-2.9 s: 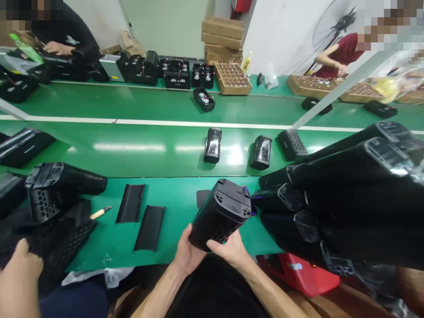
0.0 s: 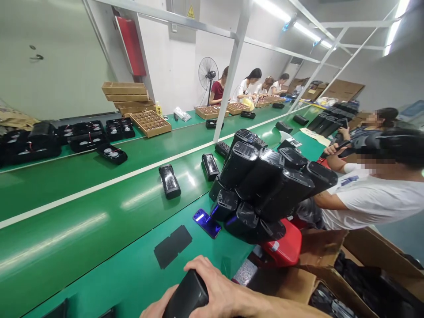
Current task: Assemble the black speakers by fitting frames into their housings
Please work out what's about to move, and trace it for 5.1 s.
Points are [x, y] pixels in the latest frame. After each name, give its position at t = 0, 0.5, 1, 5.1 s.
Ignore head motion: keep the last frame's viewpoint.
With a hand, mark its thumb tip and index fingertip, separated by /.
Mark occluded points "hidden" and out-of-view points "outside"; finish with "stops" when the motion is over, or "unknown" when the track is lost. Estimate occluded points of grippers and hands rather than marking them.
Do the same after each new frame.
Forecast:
black speaker with grille: [185, 299] [181, 282] [196, 296] outside
right hand: outside/[183, 269] [210, 270]/[206, 244] [206, 266]/[208, 266] outside

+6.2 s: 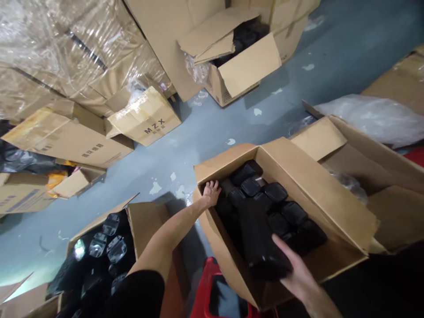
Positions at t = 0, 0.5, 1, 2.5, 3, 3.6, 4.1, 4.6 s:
black speaker with grille: [261, 238] [232, 183] [229, 186] hidden hidden hidden hidden hidden
left hand: [216, 201]/[220, 191] [213, 192]/[215, 187] [216, 193]/[217, 188] unknown
right hand: [271, 249]/[267, 237] [236, 176]/[229, 180] [247, 172]/[251, 169] unknown

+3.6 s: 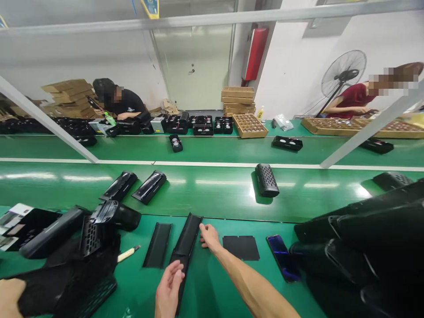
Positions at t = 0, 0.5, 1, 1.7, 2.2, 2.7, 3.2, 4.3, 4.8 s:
curved black grille panel: [189, 235] [199, 230] [253, 307] [256, 309] [257, 312] stops
left hand: [180, 269]/[179, 264] [176, 261]/[176, 257] [230, 286]/[233, 278] [232, 304]/[234, 283] [232, 312]/[235, 286] [232, 309]/[235, 285] [232, 313]/[235, 287] [231, 311]/[234, 285] [232, 308]/[235, 285]
right hand: [197, 228]/[200, 229] [202, 226]/[204, 227] [255, 274]/[246, 268] [277, 293]/[281, 313] [280, 297]/[286, 317] [280, 299]/outside [282, 304]/outside [282, 307]/[275, 308] [281, 308]/[274, 308]

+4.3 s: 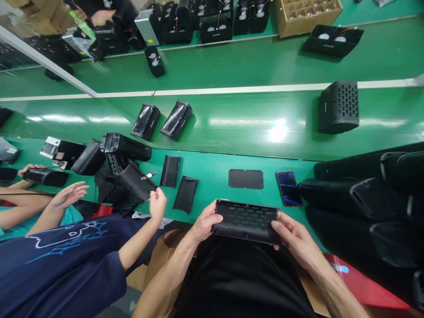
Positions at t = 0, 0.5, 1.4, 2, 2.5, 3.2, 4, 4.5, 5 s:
curved black grille panel: [246, 222] [247, 222] [245, 220] [245, 221] [244, 220] [243, 215] [192, 188] [186, 203] [204, 205]
left hand: [224, 219]/[230, 203] [225, 217]/[231, 203] [225, 217]/[232, 202] [219, 224]/[229, 202] [220, 220]/[228, 200] [221, 208]/[228, 197] [181, 199]/[193, 179] [167, 207]/[188, 194] [180, 200]/[210, 187]
right hand: [271, 221]/[264, 220] [270, 221]/[263, 219] [267, 219]/[264, 222] [270, 220]/[265, 220] [270, 219]/[262, 216] [266, 211]/[264, 220] [219, 141]/[223, 147] unknown

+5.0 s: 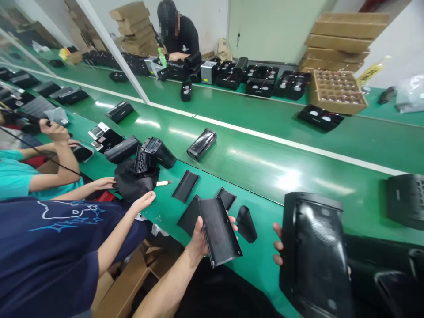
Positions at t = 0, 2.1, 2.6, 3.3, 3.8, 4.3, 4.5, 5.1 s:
black speaker housing: hidden [274, 265] [265, 296] [250, 281] [279, 257] [267, 289] [267, 291] [258, 282]
left hand: [199, 217]/[228, 215] [231, 221]/[229, 198] [229, 265]/[229, 233] [227, 242]/[217, 230] [243, 248]/[244, 237] [238, 279]/[235, 235] [236, 279]/[236, 241] [238, 247]/[236, 242]

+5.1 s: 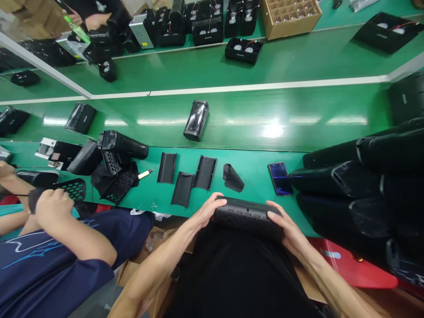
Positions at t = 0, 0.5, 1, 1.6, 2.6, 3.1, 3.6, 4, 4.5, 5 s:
black speaker housing: [247, 219] [248, 215] [247, 212] [248, 208] [270, 112] stops
curved black grille panel: [205, 172] [205, 172] [205, 172] [205, 172] [204, 174] [217, 183] [234, 194] [236, 202] stops
left hand: [225, 200]/[225, 198] [228, 201]/[225, 194] [224, 199]/[222, 189] [223, 201]/[221, 178] [202, 163]/[201, 161] [206, 179]/[203, 173] [204, 180]/[211, 190] [213, 188]/[216, 192] [213, 192]/[216, 194] [215, 191]/[217, 192]
right hand: [268, 210]/[267, 202] [267, 211]/[265, 200] [267, 202]/[264, 204] [270, 205]/[263, 202] [220, 182]/[220, 182] [241, 179]/[240, 177] [258, 193]/[257, 202] [261, 198]/[260, 203] [258, 200]/[255, 200] [257, 201]/[254, 196]

